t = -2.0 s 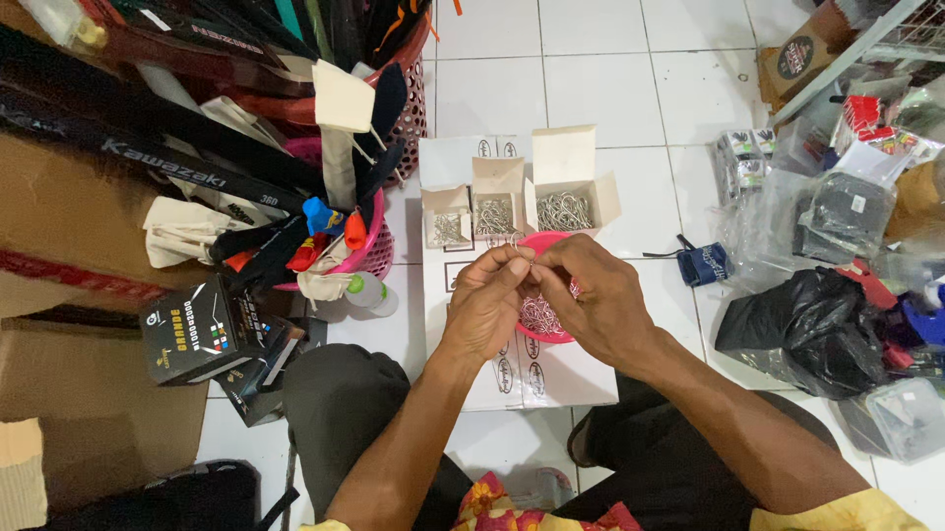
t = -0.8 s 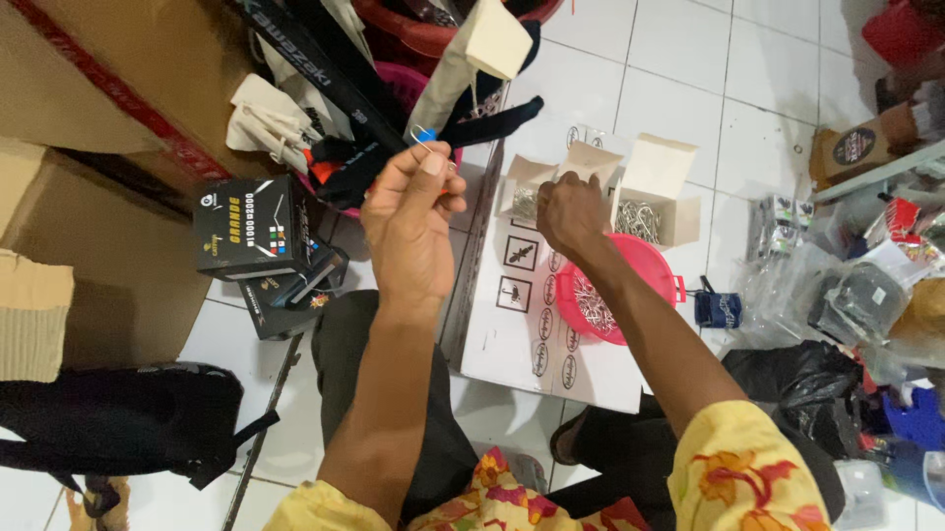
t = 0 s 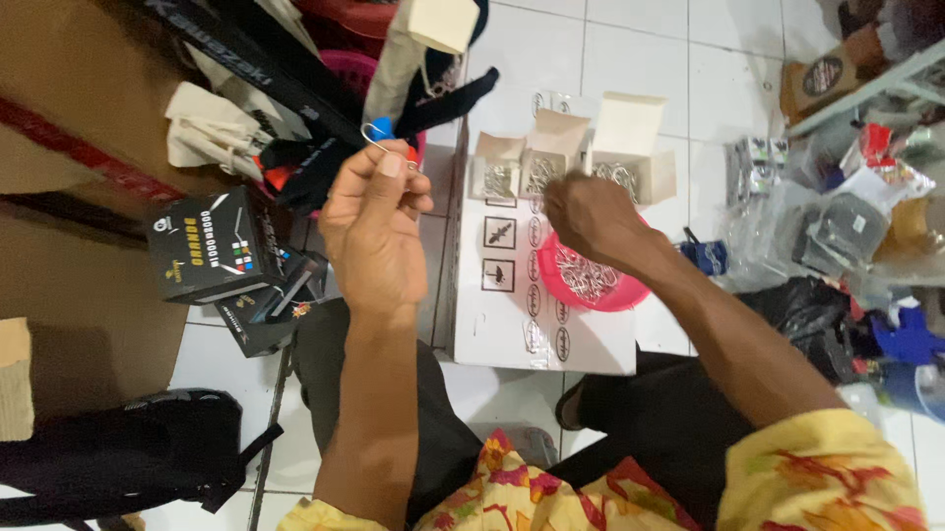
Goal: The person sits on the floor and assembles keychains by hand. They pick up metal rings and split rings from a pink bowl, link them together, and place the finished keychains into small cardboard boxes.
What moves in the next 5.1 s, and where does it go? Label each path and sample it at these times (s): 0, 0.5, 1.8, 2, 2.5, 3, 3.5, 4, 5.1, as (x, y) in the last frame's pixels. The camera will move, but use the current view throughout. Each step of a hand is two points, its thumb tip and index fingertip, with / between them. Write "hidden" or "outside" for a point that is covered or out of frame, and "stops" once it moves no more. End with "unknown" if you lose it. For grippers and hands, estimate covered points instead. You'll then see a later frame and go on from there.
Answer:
silver metal hook: (378, 140) (455, 144) (599, 240) (598, 229) (591, 216) (605, 224) (608, 224) (457, 142) (434, 149)
silver metal hook: hidden hidden (618, 239) (623, 231) (618, 231) (630, 233) (628, 232) (616, 202) hidden
left hand: (393, 159)/(399, 146) (470, 162)/(468, 153) (606, 248)/(602, 244) (604, 239)/(601, 236) (594, 231)/(599, 227) (608, 243)/(616, 237) (609, 240)/(616, 235) (473, 156)/(474, 146) (453, 168)/(456, 166)
right hand: (552, 214)/(561, 216) (558, 263)/(551, 253) (630, 241)/(622, 235) (635, 237)/(627, 222) (631, 243)/(634, 245) (635, 249)/(639, 252) (633, 249)/(635, 251) (615, 214)/(617, 213) (559, 175)/(567, 172)

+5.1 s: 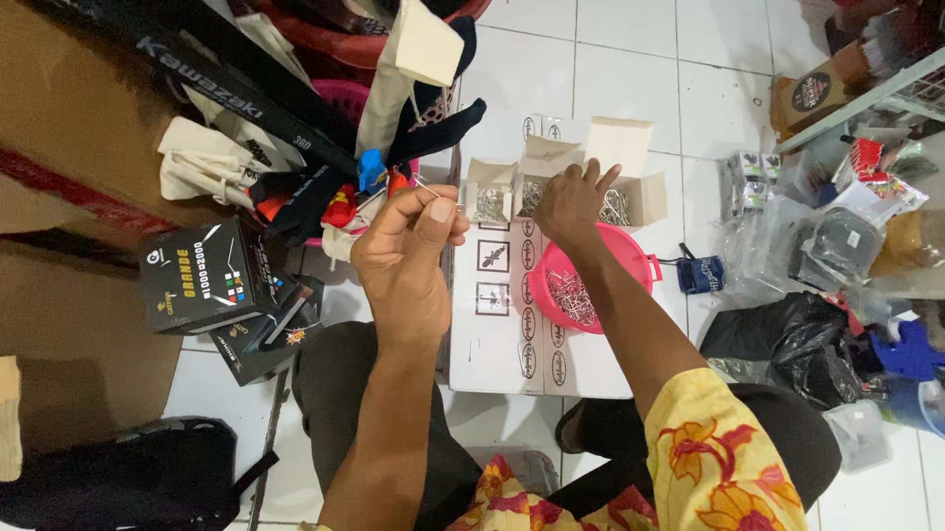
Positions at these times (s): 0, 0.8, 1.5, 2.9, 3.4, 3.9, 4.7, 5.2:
silver metal hook: (425, 187) (483, 192) (535, 209) (591, 251) (569, 235) (576, 249) (571, 239) (571, 240)
silver metal hook: hidden hidden hidden (628, 262) (634, 243) (615, 256) (605, 252) (607, 251)
left hand: (444, 206)/(448, 202) (496, 209)/(496, 203) (542, 228)/(541, 228) (594, 263)/(593, 260) (570, 245)/(575, 240) (578, 260)/(587, 254) stops
right hand: (554, 197)/(562, 193) (576, 293)/(576, 287) (607, 276)/(599, 279) (651, 256)/(645, 268) (657, 268)/(650, 271) (618, 275)/(627, 272) (612, 270)/(619, 263) (616, 271)/(620, 272)

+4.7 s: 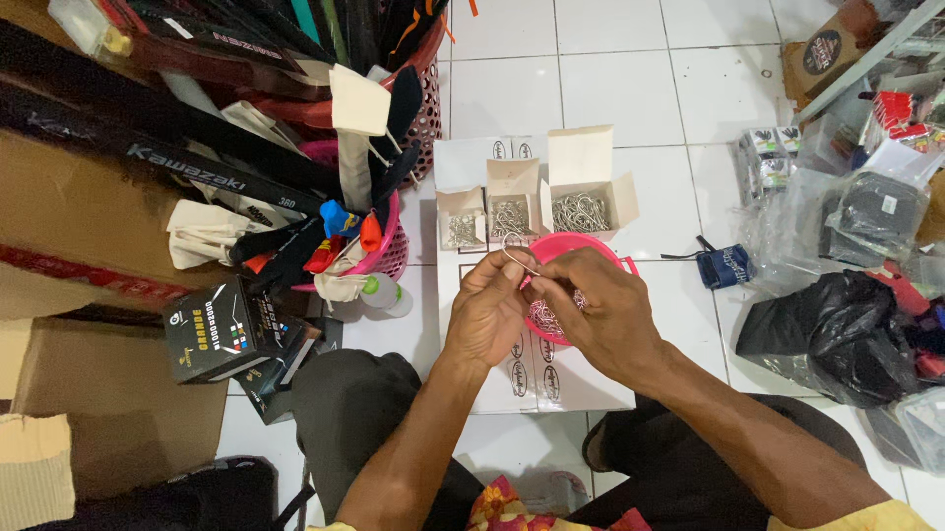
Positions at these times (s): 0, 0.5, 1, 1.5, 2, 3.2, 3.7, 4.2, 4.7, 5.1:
silver metal hook: (514, 254) (516, 255) (477, 235) (455, 230) (453, 233) (551, 280) (540, 262) (528, 255) stops
silver metal hook: (526, 264) (528, 263) (604, 181) hidden hidden hidden hidden hidden hidden hidden
silver metal hook: hidden hidden hidden hidden hidden (566, 282) (551, 277) (536, 264) stops
left hand: (516, 266)/(525, 262) (521, 270)/(530, 263) (480, 246)/(487, 237) (456, 242)/(463, 232) (456, 243)/(461, 233) (556, 288)/(560, 280) (542, 272)/(546, 265) (533, 268)/(541, 260) (526, 270)/(534, 264) (526, 273)/(534, 266)
right hand: (536, 281)/(541, 273) (539, 282)/(544, 282) (623, 212)/(623, 209) (605, 216)/(608, 204) (559, 296)/(558, 294) (576, 281)/(573, 285) (578, 244)/(580, 239) (546, 280)/(549, 277) stops

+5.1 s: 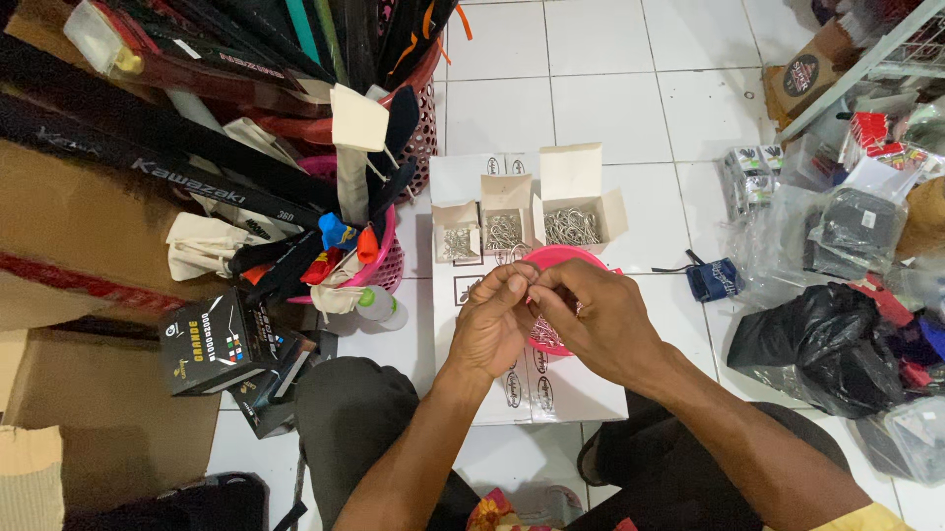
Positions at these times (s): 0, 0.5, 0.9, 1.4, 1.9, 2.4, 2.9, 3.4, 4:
silver metal hook: (520, 264) (518, 264) (522, 264) (473, 248) (437, 240) (419, 239) (419, 240) (435, 244) (532, 280)
silver metal hook: (529, 276) (527, 274) (533, 273) (595, 227) hidden hidden hidden hidden hidden
silver metal hook: hidden hidden hidden hidden hidden hidden hidden (535, 276) (548, 291)
left hand: (520, 282)/(527, 276) (522, 283)/(530, 276) (523, 280)/(532, 272) (476, 258)/(480, 250) (440, 252)/(444, 241) (423, 255)/(429, 244) (423, 257)/(428, 245) (437, 258)/(442, 246) (533, 291)/(537, 283)
right hand: (537, 288)/(541, 292) (536, 288)/(543, 292) (537, 287)/(543, 288) (605, 236)/(606, 241) (574, 254)/(572, 256) (547, 320)/(542, 296) (556, 291)/(558, 297) (541, 268)/(560, 283) (568, 298)/(556, 294)

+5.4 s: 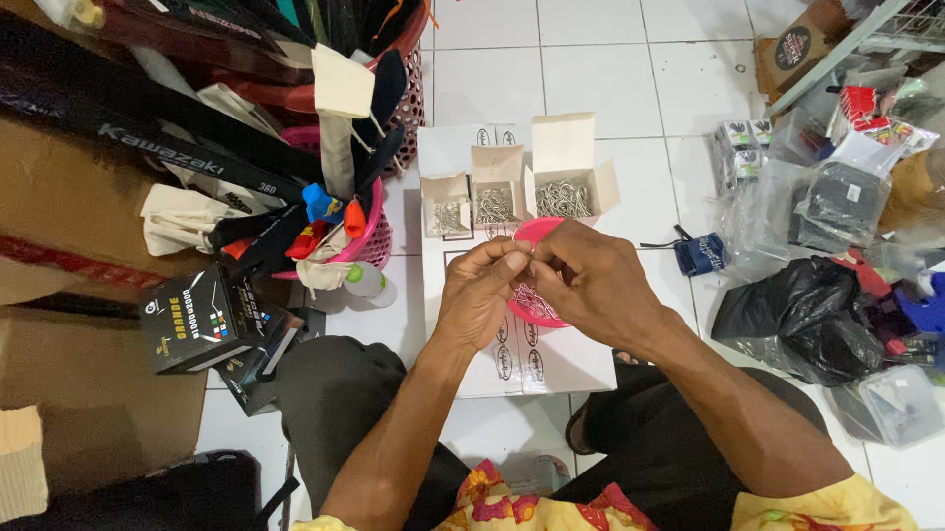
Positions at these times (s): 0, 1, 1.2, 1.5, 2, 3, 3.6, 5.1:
silver metal hook: (520, 248) (506, 242) (508, 242) (505, 241) (345, 195) (329, 196) (386, 200) (531, 253)
silver metal hook: (529, 254) (515, 251) (516, 253) (514, 253) (543, 209) hidden hidden hidden
left hand: (520, 258)/(525, 248) (508, 250)/(514, 244) (509, 251)/(513, 246) (509, 250)/(516, 242) (357, 213)/(363, 203) (338, 217)/(347, 203) (394, 215)/(398, 204) (534, 267)/(540, 270)
right hand: (532, 258)/(539, 267) (525, 260)/(524, 262) (525, 259)/(527, 263) (520, 264)/(524, 264) (548, 216)/(549, 214) (551, 270)/(552, 266) (551, 259)/(537, 263) (583, 251)/(575, 259)

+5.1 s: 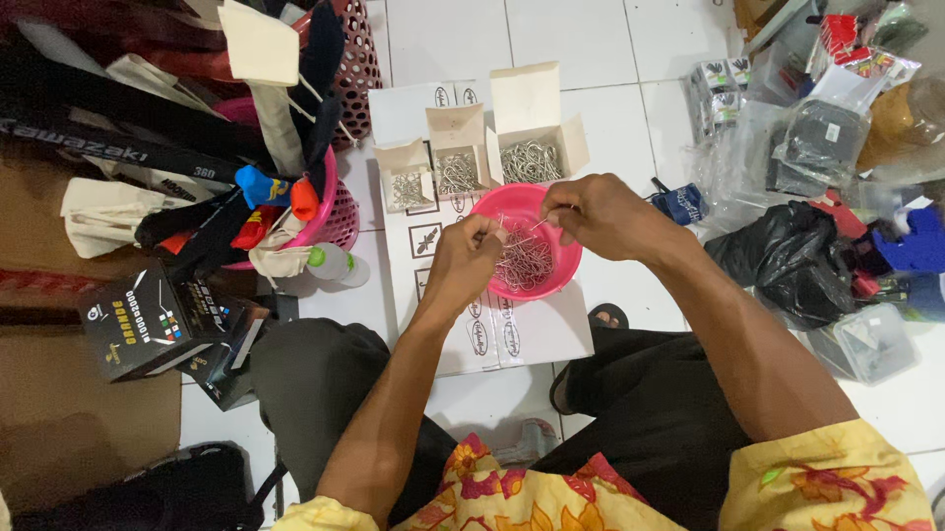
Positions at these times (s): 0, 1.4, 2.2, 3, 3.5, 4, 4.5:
silver metal hook: (498, 224) (513, 219) (509, 219) hidden hidden (505, 204) (487, 202)
silver metal hook: (536, 224) (536, 233) (540, 220) (523, 209) (551, 217) (521, 217) (500, 215)
left hand: (501, 238)/(508, 241) (513, 227)/(516, 225) (508, 234)/(513, 231) (521, 260)/(525, 263) (526, 255)/(532, 251) (512, 215)/(516, 203) (493, 217)/(500, 209)
right hand: (551, 218)/(544, 227) (553, 233)/(549, 233) (558, 222)/(552, 220) (547, 216)/(543, 213) (551, 209)/(548, 207) (533, 214)/(532, 212) (509, 219)/(510, 215)

